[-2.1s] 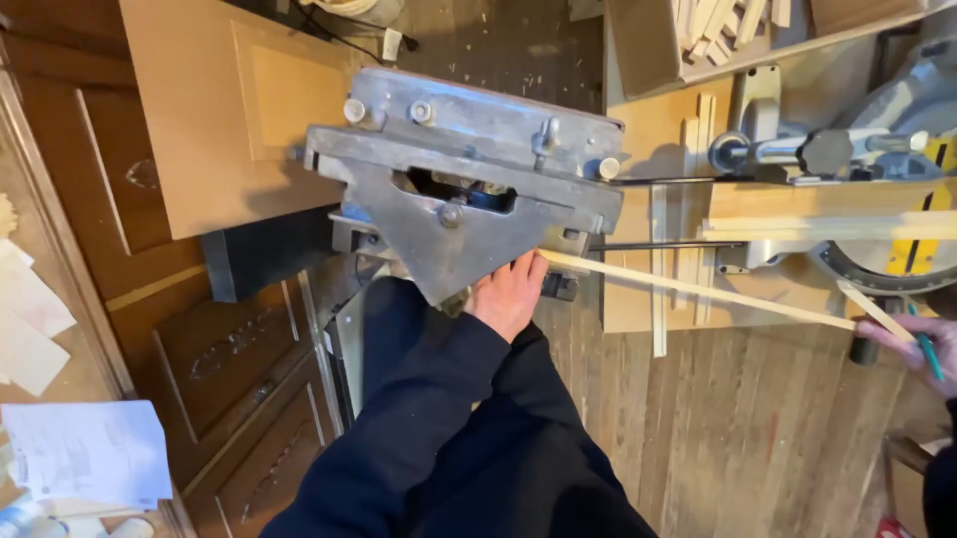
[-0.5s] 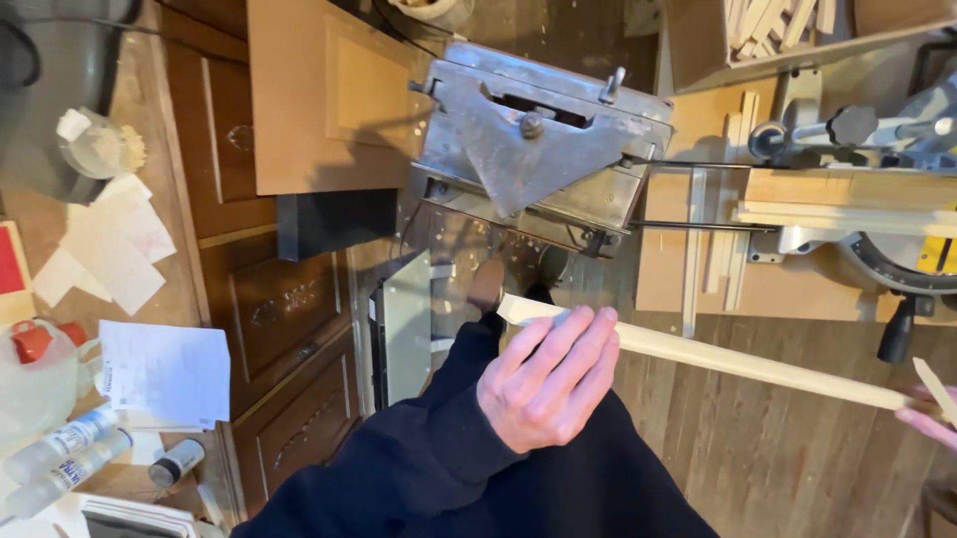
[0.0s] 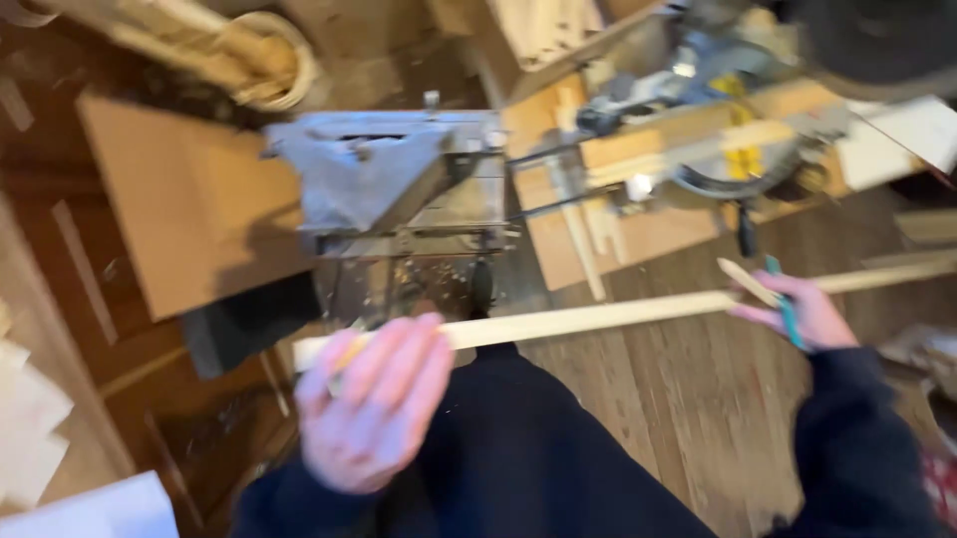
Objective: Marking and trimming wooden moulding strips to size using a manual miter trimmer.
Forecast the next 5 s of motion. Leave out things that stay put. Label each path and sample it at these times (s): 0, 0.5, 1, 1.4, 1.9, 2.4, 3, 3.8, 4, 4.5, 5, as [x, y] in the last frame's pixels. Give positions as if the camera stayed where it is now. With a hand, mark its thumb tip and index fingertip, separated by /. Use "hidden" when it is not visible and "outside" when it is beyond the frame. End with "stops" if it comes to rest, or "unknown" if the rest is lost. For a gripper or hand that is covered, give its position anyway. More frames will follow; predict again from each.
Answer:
long wooden moulding strip: [658, 309] [522, 324] [425, 328] [164, 436] [192, 417] [175, 425] [142, 468] [172, 477] [167, 485] [167, 483] [170, 472]
short mitered wooden template piece: [751, 284] [642, 303] [606, 301] [520, 231] [279, 307] [213, 402] [158, 374] [104, 439] [97, 444] [102, 447] [113, 447]
teal pencil: [785, 303] [679, 321] [638, 321] [572, 300] [347, 327] [289, 470] [264, 427] [255, 459] [248, 461] [263, 458] [265, 458]
left hand: [432, 364]/[449, 342] [240, 386]/[257, 370] outside outside outside outside outside outside/[15, 437] outside/[15, 442] outside/[10, 453] outside/[24, 448]
right hand: [771, 277]/[746, 278] [642, 325]/[633, 305] [604, 309]/[587, 301] [529, 284]/[525, 275] [276, 317]/[286, 308] [257, 438]/[198, 407] [213, 404]/[211, 425] [215, 435]/[182, 441] [207, 443]/[183, 444] [224, 438]/[202, 440] [229, 438]/[206, 438]

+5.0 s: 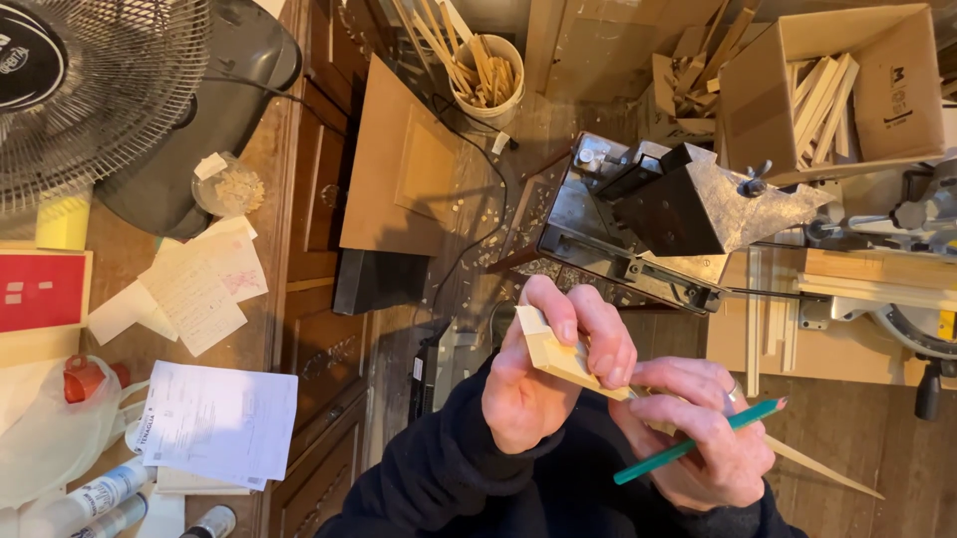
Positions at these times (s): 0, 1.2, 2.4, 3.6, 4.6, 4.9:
long wooden moulding strip: [665, 418] [636, 426] [657, 420] [641, 421] [818, 429] [852, 440]
short mitered wooden template piece: [580, 368] [561, 393] [571, 384] [576, 379] [581, 348] [562, 347]
teal pencil: [698, 441] [654, 446] [688, 436] [667, 426] [705, 438] [716, 411]
left hand: [525, 339]/[561, 338] [563, 363]/[587, 358] [599, 386]/[589, 358] [605, 375]/[656, 372] [523, 319]/[513, 297] [517, 326]/[506, 300]
right hand: [604, 400]/[645, 397] [535, 444]/[558, 418] [549, 427]/[615, 392] [552, 410]/[612, 383] [651, 398]/[686, 378] [646, 414]/[656, 363]

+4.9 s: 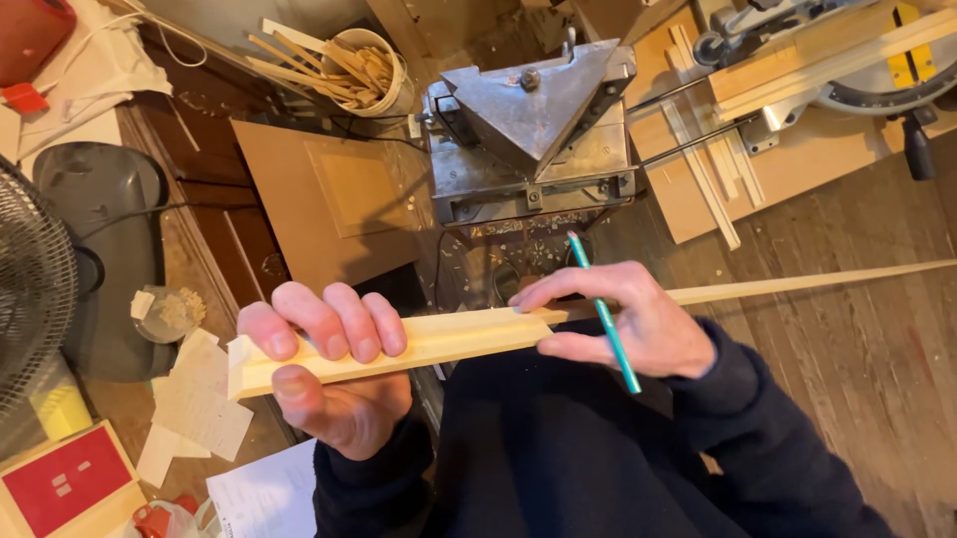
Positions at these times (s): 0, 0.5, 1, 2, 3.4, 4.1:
long wooden moulding strip: [680, 296] [675, 290] [657, 273] [668, 284] [701, 281] [687, 257]
short mitered wooden template piece: [396, 351] [386, 348] [372, 327] [382, 337] [393, 330] [713, 147]
teal pencil: [604, 314] [595, 308] [684, 359] [640, 338] [586, 329] [752, 185]
left hand: [289, 379]/[297, 351] [470, 347]/[422, 277] [498, 311]/[471, 266] [514, 323]/[481, 276] [510, 316]/[482, 276] [475, 286]/[474, 263]
right hand: [544, 351]/[530, 300] [534, 342]/[523, 302] [646, 316]/[601, 283] [598, 324]/[592, 311] [559, 324]/[557, 295] [725, 181]/[744, 174]

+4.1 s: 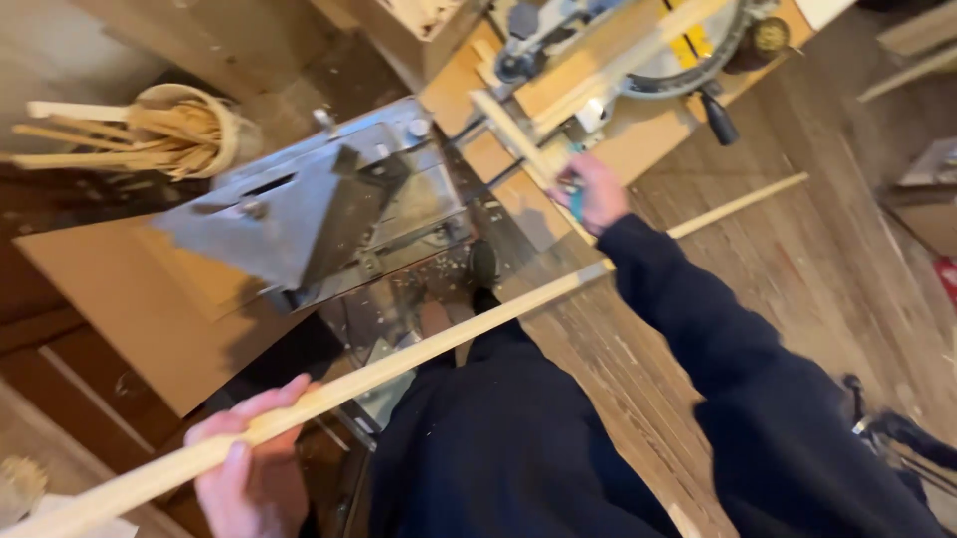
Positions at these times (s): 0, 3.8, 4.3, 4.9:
long wooden moulding strip: [493, 318] hidden [619, 280] [596, 268]
short mitered wooden template piece: [531, 157] [479, 161] stops
teal pencil: [577, 187] [773, 75] [665, 274] [698, 252]
right hand: [553, 188]/[567, 178] [720, 87]/[764, 50] [645, 299]/[642, 257] [691, 252]/[667, 240]

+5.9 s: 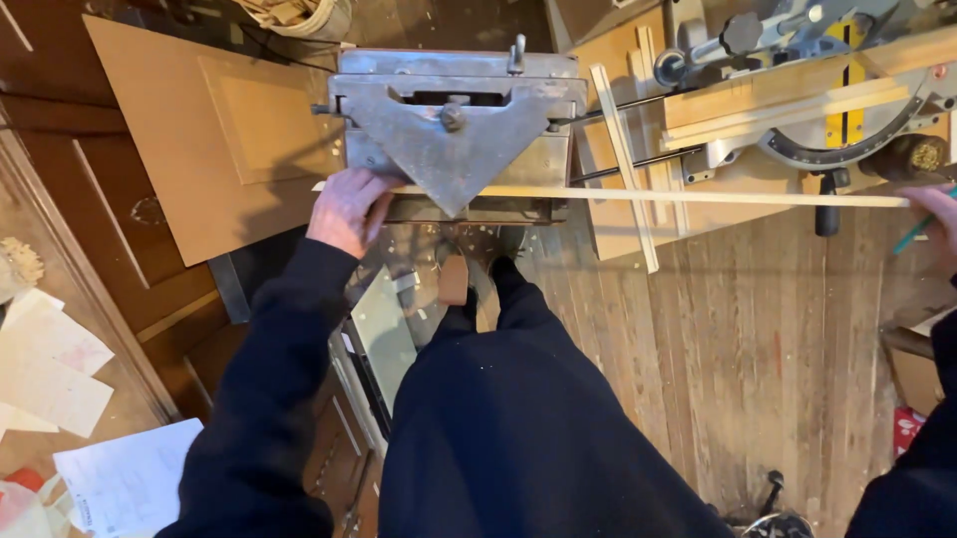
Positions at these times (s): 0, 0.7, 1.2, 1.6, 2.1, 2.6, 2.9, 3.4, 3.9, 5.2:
long wooden moulding strip: [718, 197] [773, 201] [782, 189] [745, 180] [700, 187] [663, 181] [645, 181] [645, 190] [647, 179] [679, 191]
teal pencil: [919, 217] [888, 208] [859, 194] [863, 191] [842, 192] [577, 205] [564, 233] [562, 239] [563, 232] [571, 217]
left hand: [389, 201]/[395, 188] [390, 207]/[401, 185] [380, 207]/[390, 181] [385, 218]/[387, 205] [398, 207]/[410, 187] [401, 212]/[414, 176] [402, 214]/[415, 180] [406, 207]/[410, 178] [420, 208]/[417, 182] [425, 215]/[418, 187]

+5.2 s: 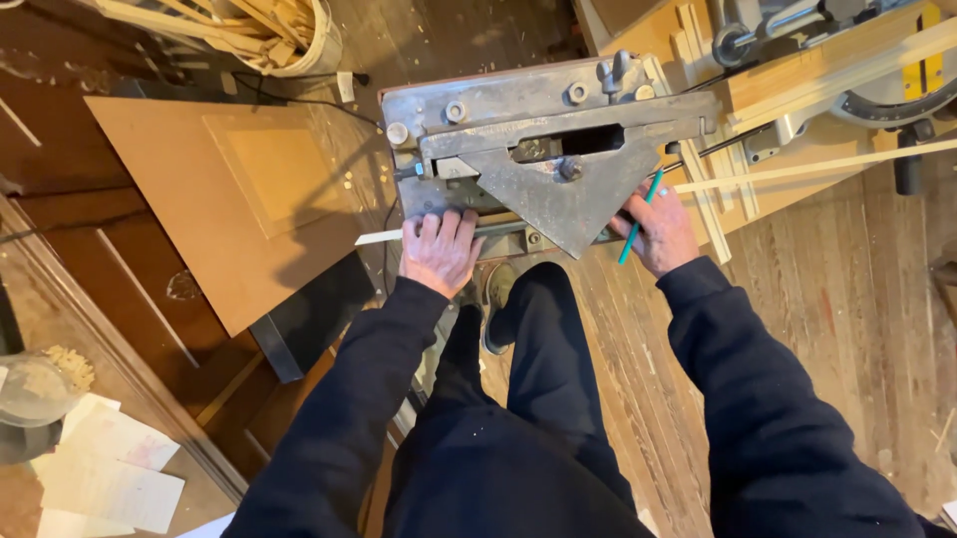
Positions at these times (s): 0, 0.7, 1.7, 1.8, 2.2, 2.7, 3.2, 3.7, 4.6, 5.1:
long wooden moulding strip: [778, 173] [792, 173] [859, 152] [893, 165] [845, 172] [819, 175] [921, 211] [929, 217] [885, 210] [885, 210]
teal pencil: [641, 217] [639, 217] [651, 201] [637, 217] [636, 210] [645, 198] [886, 272] [916, 283] [663, 173] [656, 192]
short mitered moulding section: hidden hidden [432, 215] [426, 235] [420, 226] [414, 224] [424, 222] [438, 221] [441, 225] [444, 226]
right hand: [611, 223]/[613, 204] [614, 220]/[614, 198] [611, 208]/[618, 195] [615, 210]/[626, 198] [604, 215]/[616, 199] [610, 211]/[628, 194] [816, 251]/[835, 242] [860, 246]/[882, 257] [672, 158]/[653, 159] [631, 168]/[647, 150]

